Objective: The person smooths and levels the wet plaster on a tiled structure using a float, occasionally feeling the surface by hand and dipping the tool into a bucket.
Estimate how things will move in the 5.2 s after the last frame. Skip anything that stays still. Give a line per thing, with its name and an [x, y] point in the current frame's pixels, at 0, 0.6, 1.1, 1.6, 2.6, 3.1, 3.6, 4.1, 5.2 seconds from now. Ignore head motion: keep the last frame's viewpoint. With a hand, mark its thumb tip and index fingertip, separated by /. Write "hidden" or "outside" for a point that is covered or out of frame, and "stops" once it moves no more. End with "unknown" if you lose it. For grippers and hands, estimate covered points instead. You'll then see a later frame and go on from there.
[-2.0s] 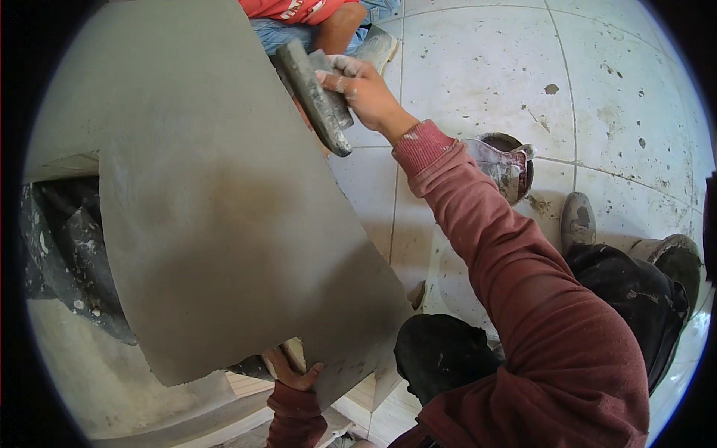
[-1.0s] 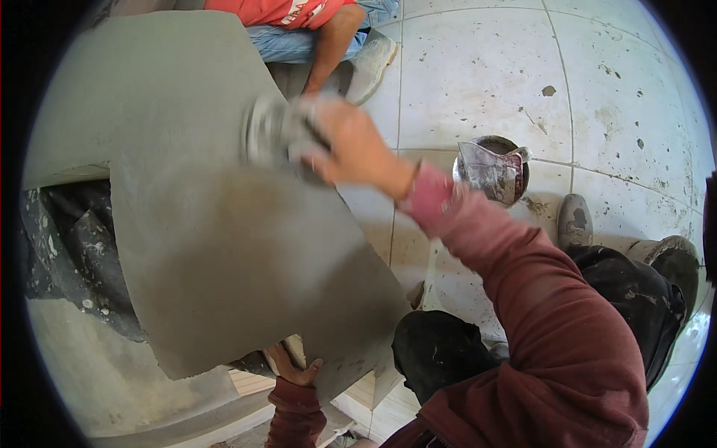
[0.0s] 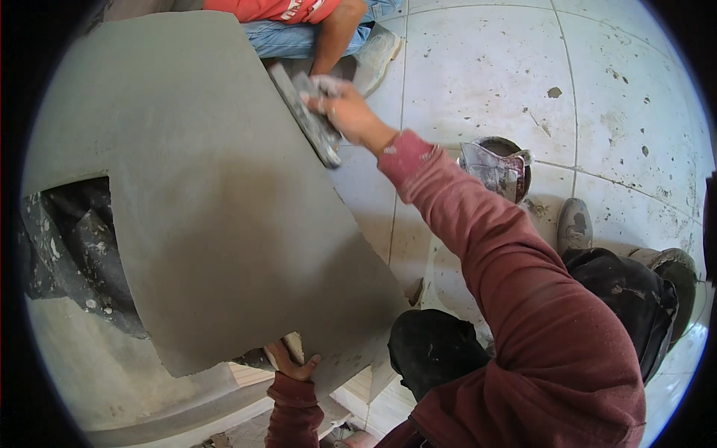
plaster-covered hand float: [306, 114] [357, 187] [276, 281] [279, 230] [338, 289] [315, 338] [602, 165] [642, 373] [641, 276]
left hand: [320, 358]/[273, 326] [318, 355]/[268, 325] [317, 353]/[268, 326] [321, 354]/[274, 321] [319, 349]/[271, 324] [315, 346]/[274, 313] [308, 333]/[264, 316] unknown
right hand: [302, 98]/[298, 92] [353, 170]/[356, 161] [293, 285]/[287, 244] [297, 238]/[293, 197] [355, 304]/[343, 279] [334, 346]/[309, 326] [583, 136]/[516, 35] [656, 363]/[652, 352] [640, 254]/[640, 249]

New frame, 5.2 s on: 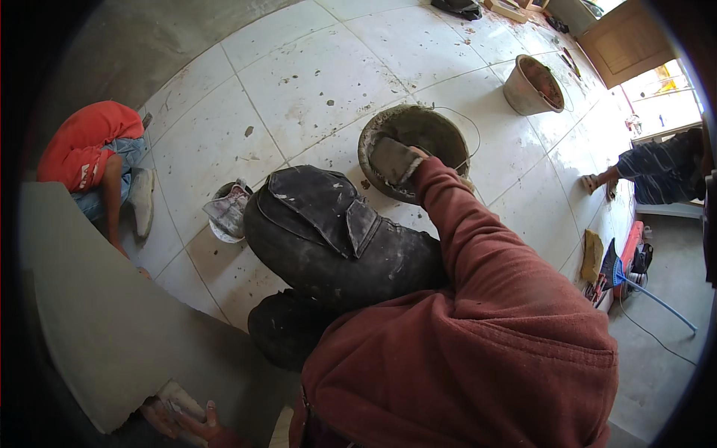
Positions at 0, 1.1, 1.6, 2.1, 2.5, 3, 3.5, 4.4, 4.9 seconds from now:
plaster-covered hand float: [393, 161] [157, 240] [168, 292] [165, 283] [153, 281] [157, 307] [140, 269] [125, 259] [117, 272]
right hand: [374, 152]/[374, 151] [149, 230]/[141, 218] [175, 297]/[166, 275] [173, 291]/[160, 271] [161, 281]/[152, 260] [166, 309]/[150, 293] [144, 273]/[135, 254] [125, 259]/[125, 242] [125, 276]/[111, 255]

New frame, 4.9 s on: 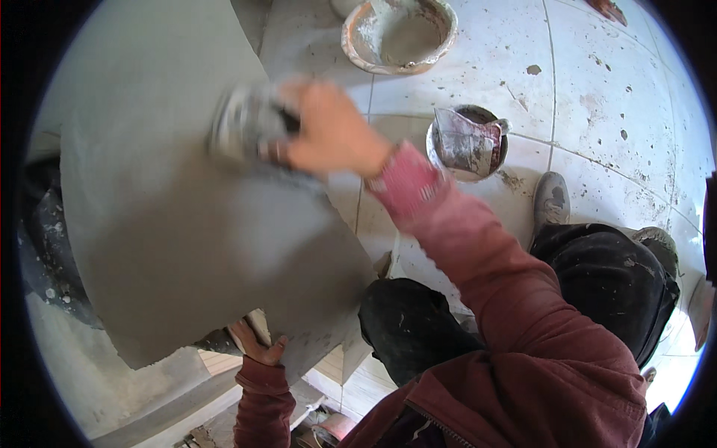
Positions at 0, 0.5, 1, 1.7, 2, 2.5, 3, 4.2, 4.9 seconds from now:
plaster-covered hand float: [258, 134] [270, 69] [237, 154] [305, 112] [304, 112] [271, 44] [282, 65] [307, 90] [346, 159]
right hand: [269, 148]/[262, 103] [271, 64]/[283, 26] [242, 166]/[234, 121] [295, 82]/[294, 81] [298, 90]/[292, 88] [288, 41]/[277, 11] [303, 73]/[286, 35] [304, 64]/[297, 63] [346, 139]/[339, 138]

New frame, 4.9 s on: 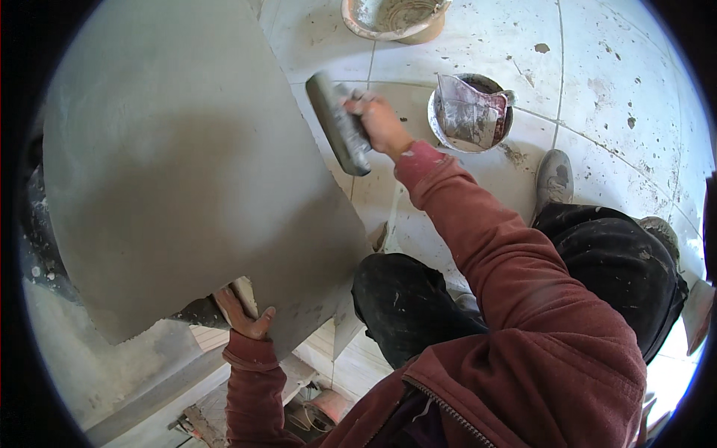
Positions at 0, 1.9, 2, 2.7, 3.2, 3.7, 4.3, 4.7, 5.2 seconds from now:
plaster-covered hand float: [339, 123] [626, 257] [627, 256] [411, 18] [380, 187] [325, 178] [311, 189] [312, 180] [309, 150]
left hand: [274, 312]/[218, 280] [248, 272]/[214, 257] [251, 278]/[213, 260] [280, 288]/[228, 265] [274, 308]/[221, 273] stops
right hand: [340, 103]/[333, 102] [623, 243]/[625, 237] [618, 242]/[621, 233] outside [388, 177]/[381, 156] [331, 188]/[342, 154] [319, 196]/[313, 160] [320, 185]/[313, 151] [313, 154]/[316, 121]

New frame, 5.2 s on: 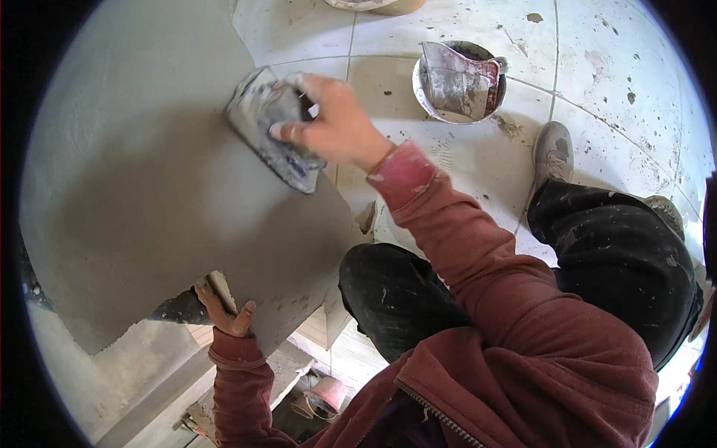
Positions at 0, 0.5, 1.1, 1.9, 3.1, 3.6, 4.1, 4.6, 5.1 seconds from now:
plaster-covered hand float: [276, 128] [253, 173] [263, 183] [289, 83] [272, 148] [255, 136] [245, 114] [229, 94] outside
right hand: [279, 132]/[282, 96] [263, 178]/[251, 139] [274, 193]/[258, 153] [287, 68]/[281, 48] [271, 130]/[285, 104] [255, 113]/[277, 89] [241, 92]/[268, 66] [228, 64]/[256, 52] outside

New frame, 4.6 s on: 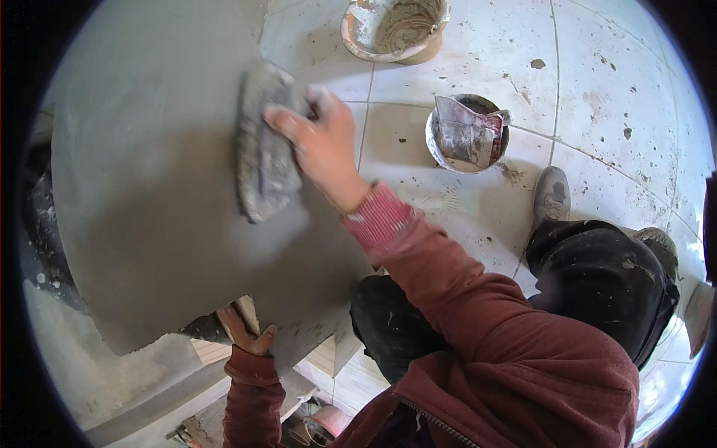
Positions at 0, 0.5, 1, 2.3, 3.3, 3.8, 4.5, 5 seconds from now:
plaster-covered hand float: [269, 141] [260, 27] [312, 93] [319, 271] [319, 211] [321, 235] [293, 274] [325, 281]
right hand: [270, 115]/[292, 104] [265, 13]/outside [330, 107]/[312, 66] [328, 295]/[321, 264] [325, 216]/[333, 188] [329, 221]/[330, 214] [308, 274]/[302, 243] [335, 283]/[331, 252]

